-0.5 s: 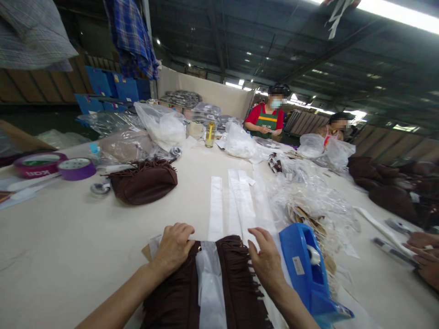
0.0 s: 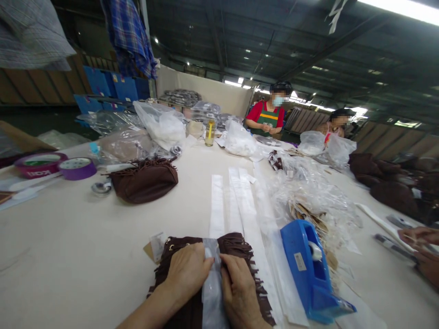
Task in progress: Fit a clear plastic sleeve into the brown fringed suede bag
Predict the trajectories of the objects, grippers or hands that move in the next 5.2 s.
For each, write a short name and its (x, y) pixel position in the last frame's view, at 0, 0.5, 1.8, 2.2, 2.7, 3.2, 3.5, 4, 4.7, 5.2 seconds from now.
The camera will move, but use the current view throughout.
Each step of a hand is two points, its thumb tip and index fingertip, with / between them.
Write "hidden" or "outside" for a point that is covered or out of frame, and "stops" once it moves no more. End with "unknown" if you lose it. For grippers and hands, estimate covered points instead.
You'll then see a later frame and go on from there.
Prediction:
left hand: (208, 259)/(205, 264) (214, 266)/(208, 264) (207, 275)/(203, 271) (169, 256)/(173, 253) (173, 253)/(183, 245) (181, 288)/(179, 291) (151, 251)/(142, 259) (198, 256)/(201, 259) (175, 248)/(179, 246) (165, 251)/(178, 245)
right hand: (228, 270)/(219, 258) (226, 270)/(220, 258) (216, 277)/(216, 258) stops

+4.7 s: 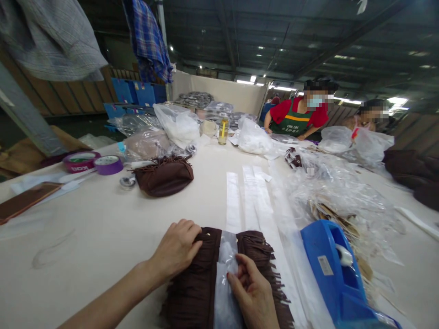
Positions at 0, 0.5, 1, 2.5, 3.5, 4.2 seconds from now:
brown fringed suede bag: (224, 281) (223, 285) (222, 285) (221, 293) (223, 288) (228, 282)
clear plastic sleeve: (226, 281) (224, 285) (225, 285) (223, 294) (221, 282) (234, 268)
left hand: (192, 239)/(195, 237) (184, 241)/(195, 236) (172, 280)/(178, 289) outside (176, 299)/(193, 277) (237, 251)/(234, 233)
right hand: (230, 272)/(232, 257) (230, 272)/(233, 258) (230, 272)/(232, 258) (230, 274)/(232, 259) (227, 286)/(223, 267) (200, 323)/(210, 282)

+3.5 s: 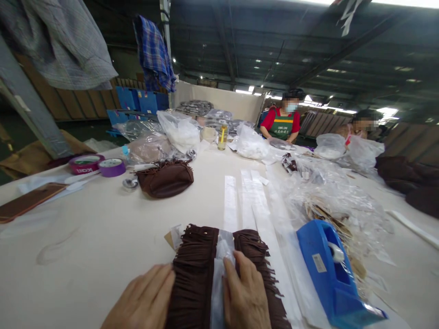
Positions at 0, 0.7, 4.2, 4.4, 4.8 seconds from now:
clear plastic sleeve: (220, 274) (233, 263) hidden hidden hidden
brown fringed suede bag: (165, 179) (165, 179) (168, 232) (161, 236) (165, 241)
left hand: (179, 287)/(194, 268) (236, 248)/(233, 232) (151, 261)/(162, 240) (156, 245)/(171, 237) (142, 238)/(134, 249)
right hand: (226, 278)/(223, 260) (201, 311)/(210, 275) unknown

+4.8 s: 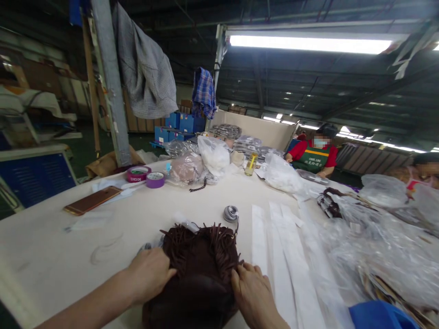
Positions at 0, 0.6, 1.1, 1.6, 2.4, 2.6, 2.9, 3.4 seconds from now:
brown fringed suede bag: (195, 277) (196, 269) (200, 268) (197, 273) (196, 284) (194, 285) stops
left hand: (175, 266)/(165, 275) (174, 256)/(176, 243) (185, 253)/(192, 239) (181, 247)/(187, 233) (183, 280)/(184, 277) (183, 263)/(181, 263) (161, 270)/(161, 264) (158, 284)/(159, 273)
right hand: (237, 272)/(233, 277) (224, 252)/(226, 241) (228, 238)/(228, 232) (227, 235)/(232, 228) (225, 301)/(233, 301) (226, 297)/(236, 291) (224, 298)/(225, 280) (230, 300)/(232, 291)

